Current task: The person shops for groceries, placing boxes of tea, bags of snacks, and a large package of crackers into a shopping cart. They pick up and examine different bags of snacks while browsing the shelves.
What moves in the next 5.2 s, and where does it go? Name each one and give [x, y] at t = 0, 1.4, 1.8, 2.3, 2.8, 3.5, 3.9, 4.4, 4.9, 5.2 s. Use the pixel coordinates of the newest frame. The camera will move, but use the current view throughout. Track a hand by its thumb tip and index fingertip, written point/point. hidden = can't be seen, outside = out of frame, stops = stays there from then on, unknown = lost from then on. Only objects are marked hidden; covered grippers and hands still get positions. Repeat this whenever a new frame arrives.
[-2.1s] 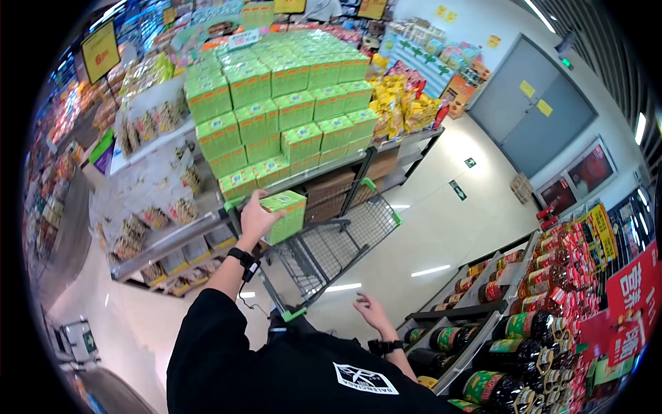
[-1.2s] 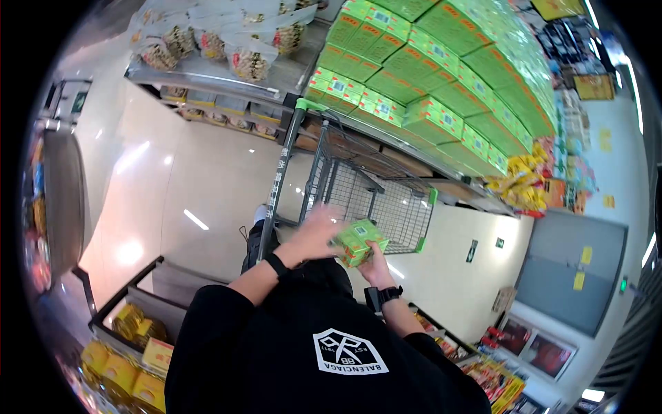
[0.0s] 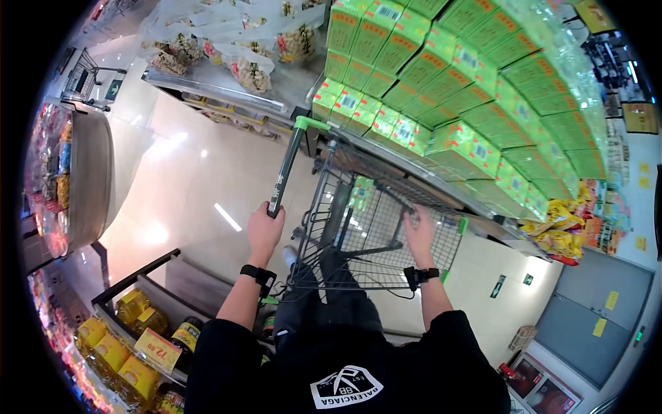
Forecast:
green drink carton multipack: [462, 150] [433, 187] [365, 247] [354, 228] [351, 225] stops
green drink carton multipack: [503, 186] [503, 186] [503, 186] [503, 186] [503, 186] [503, 186] [503, 186] [498, 184] [495, 185] [491, 198]
wire shopping cart with green corners: [367, 226] [368, 225] [376, 227] [370, 224] [370, 222] [369, 237] [367, 253] [376, 246] [392, 246] [392, 246]
left hand: [281, 205]/[274, 212] [281, 208]/[274, 208] [281, 206]/[275, 209] [283, 205]/[278, 209] [283, 204]/[276, 210] [286, 222]/[276, 203] [277, 309]/[265, 293] [275, 312]/[258, 299] [340, 331]/[331, 318] [363, 315]/[356, 297]
right hand: [407, 212]/[414, 201] [431, 209]/[452, 186] [362, 240]/[378, 233] [355, 221]/[370, 219] [349, 232]/[355, 228] [373, 351]/[378, 348] [400, 334]/[400, 331] [501, 203]/[526, 186] [498, 201]/[521, 179] [497, 223]/[520, 201]

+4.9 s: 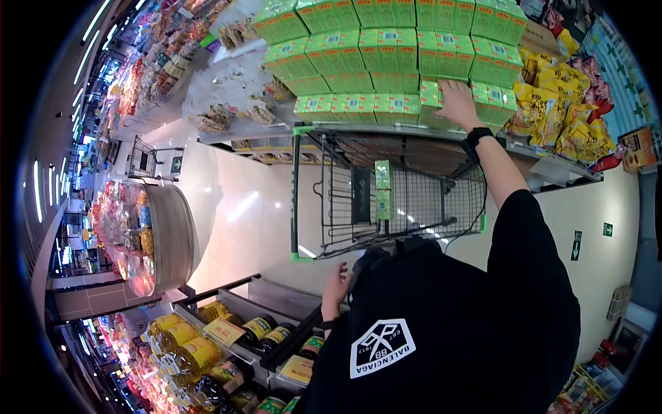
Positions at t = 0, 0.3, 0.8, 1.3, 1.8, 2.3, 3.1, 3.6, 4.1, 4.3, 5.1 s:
green drink carton multipack: [443, 102] [430, 110] [380, 205] [396, 225] [423, 206] [407, 190] [407, 184] stops
green drink carton multipack: [493, 105] [493, 105] [493, 105] [493, 105] [493, 105] [493, 105] [486, 107] [492, 113] [433, 209] [416, 223] [408, 214]
wire shopping cart with green corners: [391, 195] [391, 195] [391, 195] [391, 195] [385, 192] [377, 190] [390, 193] [385, 196] [373, 195] [367, 194] [364, 193]
left hand: [352, 271]/[344, 261] [354, 240]/[345, 225] [380, 205]/[370, 193] [389, 231]/[402, 215] [309, 175]/[289, 161] [296, 171]/[295, 174] [295, 170]/[295, 178] [293, 171]/[290, 178] [287, 166]/[284, 174] [287, 165]/[281, 173] [285, 161]/[279, 167]
right hand: [438, 108]/[441, 80] [435, 122]/[439, 93] [399, 179]/[392, 181] [412, 198]/[401, 205] [409, 187]/[419, 183] [389, 178]/[401, 169] [475, 93]/[487, 78] [478, 114]/[479, 89] [399, 192]/[409, 183] [391, 207]/[400, 200] [434, 230]/[437, 226]

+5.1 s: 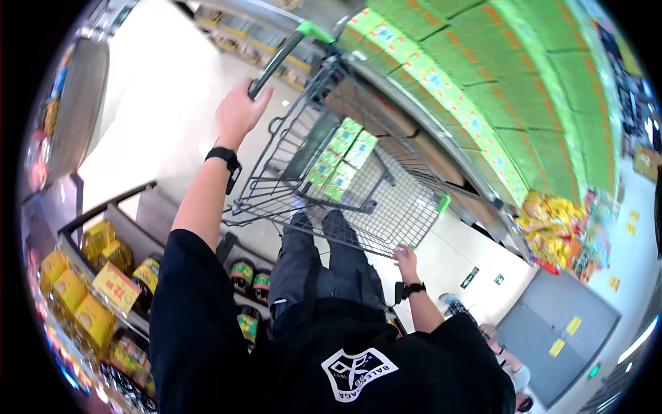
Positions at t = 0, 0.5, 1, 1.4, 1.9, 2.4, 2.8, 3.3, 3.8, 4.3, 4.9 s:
yellow noodle bag: hidden [540, 208] [540, 208] [540, 208] [540, 208] [540, 208] [540, 208] [540, 208] [540, 209] [511, 235] [469, 310]
wire shopping cart with green corners: [343, 171] [363, 197] [365, 208] [370, 208] [380, 212] [389, 216] [409, 238] [427, 239] [417, 233] [429, 236] [426, 241]
left hand: [273, 86]/[254, 86] [276, 136]/[252, 117] [282, 180]/[269, 163] [285, 223]/[274, 193] unknown
right hand: [396, 248]/[398, 242] [421, 330]/[423, 325] [403, 343]/[404, 338] [396, 348]/[396, 343] unknown

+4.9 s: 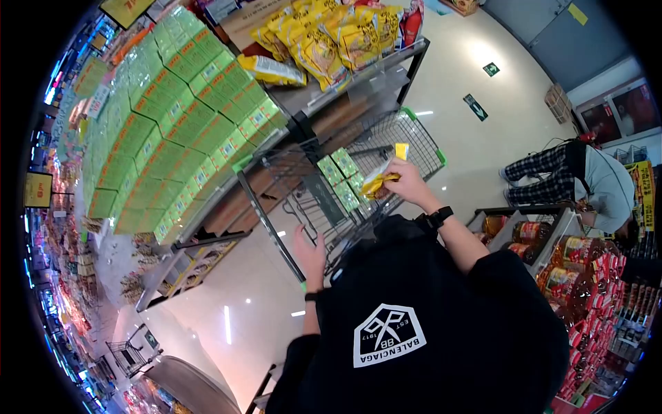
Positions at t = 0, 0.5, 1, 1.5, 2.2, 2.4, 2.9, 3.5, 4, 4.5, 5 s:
yellow noodle bag: [383, 175] [392, 204] [394, 192] [367, 150] [359, 153] stops
yellow noodle bag: [320, 58] [320, 58] [320, 58] [320, 58] [320, 58] [315, 50] [320, 62] [369, 191] [392, 192] [391, 175] [387, 187]
left hand: [321, 233]/[303, 222] [356, 195]/[373, 196] [361, 192]/[360, 187] [336, 228]/[331, 229] [353, 229]/[348, 231] [352, 231]/[347, 232] [342, 230]/[335, 227] [334, 213]/[343, 203] [351, 223]/[341, 215] [347, 263]/[336, 257] [363, 277]/[354, 276]
right hand: [389, 180]/[388, 175] [412, 205]/[413, 201] [412, 169]/[409, 171] [370, 144]/[373, 147] [326, 73]/[325, 67] [304, 49]/[304, 40] [322, 68]/[322, 63] [401, 198]/[387, 177] [392, 189]/[398, 189] [391, 164]/[399, 162] [381, 170]/[387, 171]

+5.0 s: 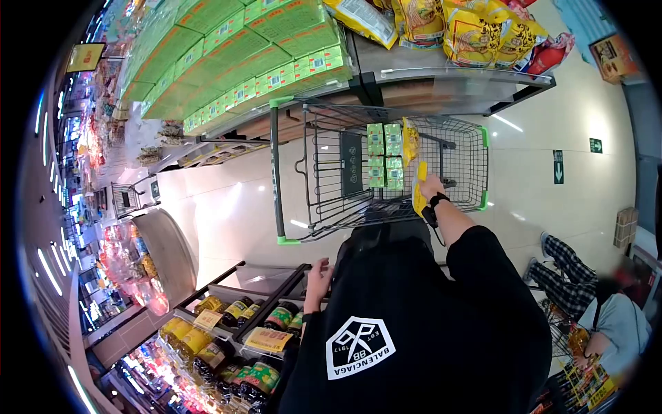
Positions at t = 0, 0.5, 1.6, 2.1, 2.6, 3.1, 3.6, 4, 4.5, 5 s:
yellow noodle bag: [420, 189] [411, 177] [444, 181] stops
yellow noodle bag: [516, 40] [516, 40] [516, 40] [516, 40] [516, 40] [516, 40] [514, 44] [531, 59] [500, 223] [505, 175]
yellow noodle bag: [473, 38] [473, 38] [473, 38] [473, 38] [473, 38] [473, 38] [484, 45] [502, 65] [458, 226] [472, 191]
wire shopping cart with green corners: [388, 169] [388, 169] [395, 166] [411, 165] [441, 166] stops
left hand: [332, 265]/[327, 258] [322, 254]/[318, 246] [300, 205]/[296, 202] [315, 203]/[301, 199] [441, 200]/[430, 169] [521, 35]/[522, 8] [513, 31]/[508, 22] [533, 59]/[520, 51] [497, 223]/[492, 218] [504, 221]/[502, 212]
right hand: [419, 177]/[426, 180] [420, 184]/[419, 179] [447, 271]/[449, 265] [471, 275]/[471, 269] [492, 276]/[491, 270] [484, 295]/[485, 292] [468, 309]/[467, 306] [487, 291]/[487, 288] [511, 207]/[499, 219] [524, 185]/[517, 190]

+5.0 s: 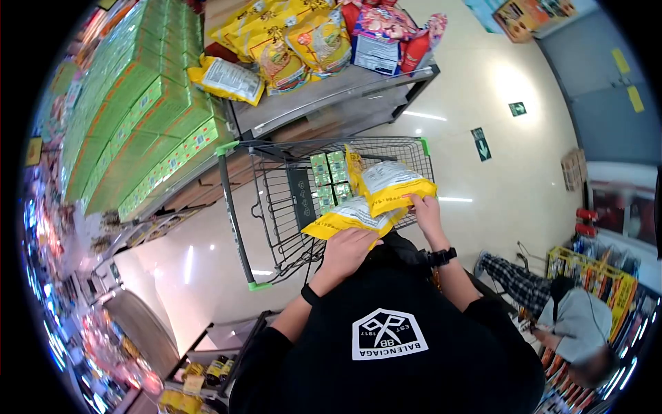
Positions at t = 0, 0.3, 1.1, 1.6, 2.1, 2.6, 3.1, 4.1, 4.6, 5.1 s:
yellow noodle bag: [396, 186] [391, 175] [371, 164] stops
yellow noodle bag: [352, 219] [357, 229] [373, 226] [359, 202] [382, 177] [395, 202] [378, 198] stops
left hand: [380, 242]/[376, 234] [385, 236]/[379, 231] [375, 240]/[375, 240] [344, 177]/[348, 181] [373, 200]/[370, 190] [339, 275]/[329, 266] [346, 292]/[336, 286] [369, 281]/[361, 270] [423, 258]/[414, 247] [463, 190]/[452, 183]
right hand: [412, 191]/[408, 198] [395, 164]/[399, 168] [384, 168]/[382, 167] [378, 210]/[380, 204] [405, 187]/[408, 191] [398, 201]/[403, 204] [376, 204]/[374, 202] [461, 258]/[458, 255] [493, 226]/[489, 223] [516, 217]/[513, 215]

